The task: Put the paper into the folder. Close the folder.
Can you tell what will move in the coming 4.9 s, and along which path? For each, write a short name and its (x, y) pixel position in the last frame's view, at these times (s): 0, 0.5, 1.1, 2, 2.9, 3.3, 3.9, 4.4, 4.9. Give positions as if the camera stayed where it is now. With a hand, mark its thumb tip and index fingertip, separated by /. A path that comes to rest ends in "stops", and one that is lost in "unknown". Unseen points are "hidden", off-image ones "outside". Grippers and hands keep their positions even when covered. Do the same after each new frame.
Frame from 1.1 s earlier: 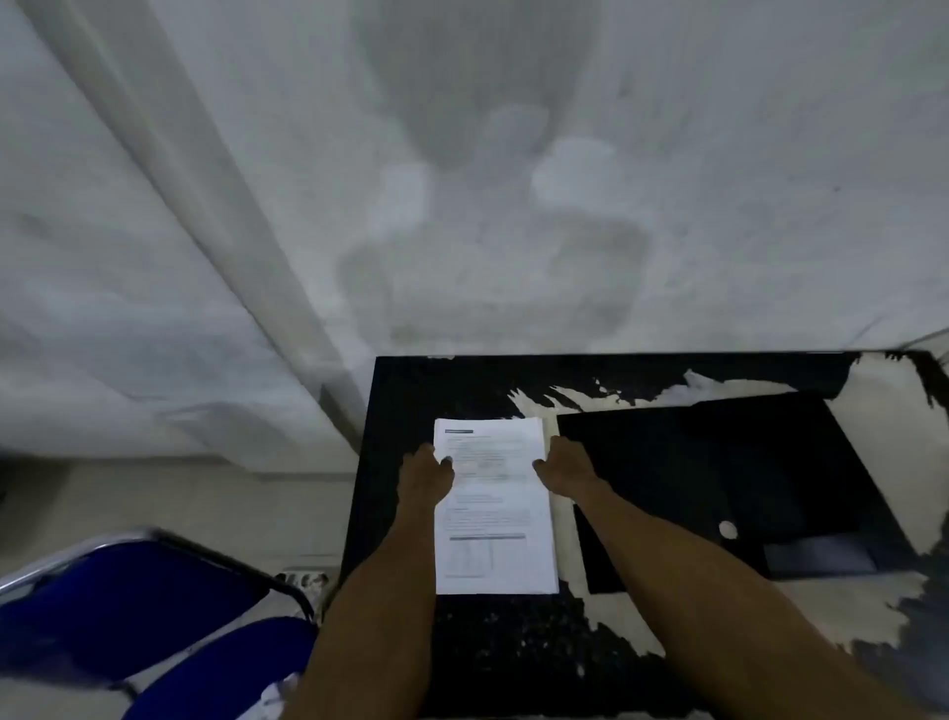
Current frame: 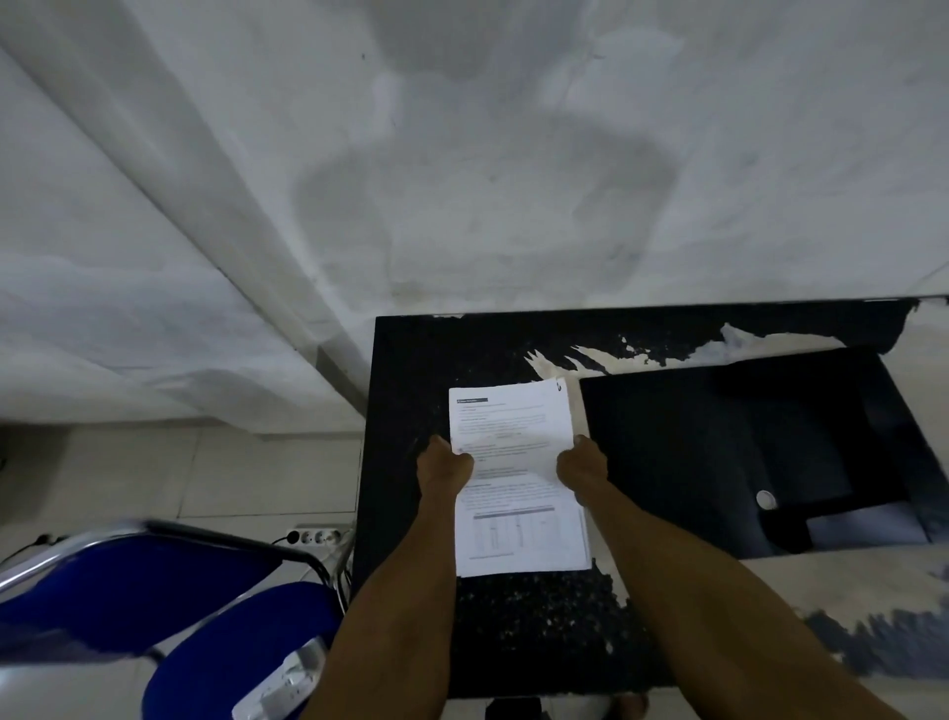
stack of printed white papers: (517, 477) (621, 458) (750, 467) (851, 457) (884, 446) (892, 448) (892, 448) (892, 448) hidden
black folder with white label: (756, 453) (756, 453) (756, 453) (756, 453) (756, 453) (758, 455) (773, 451) (878, 444) (871, 450)
left hand: (460, 459)/(454, 456) (564, 448)/(555, 440) (667, 467)/(651, 450) (756, 455)/(743, 438) (797, 429)/(779, 423) (743, 375)/(708, 358) (756, 320)/(699, 323) (882, 292)/(834, 315) (854, 464)/(828, 405)
right hand: (573, 457)/(570, 452) (668, 440)/(656, 433) (821, 427)/(800, 408) (895, 445)/(911, 416) (895, 444)/(910, 417) (893, 446)/(905, 416) (901, 444)/(910, 418) (941, 439)/(917, 423) (927, 459)/(932, 407)

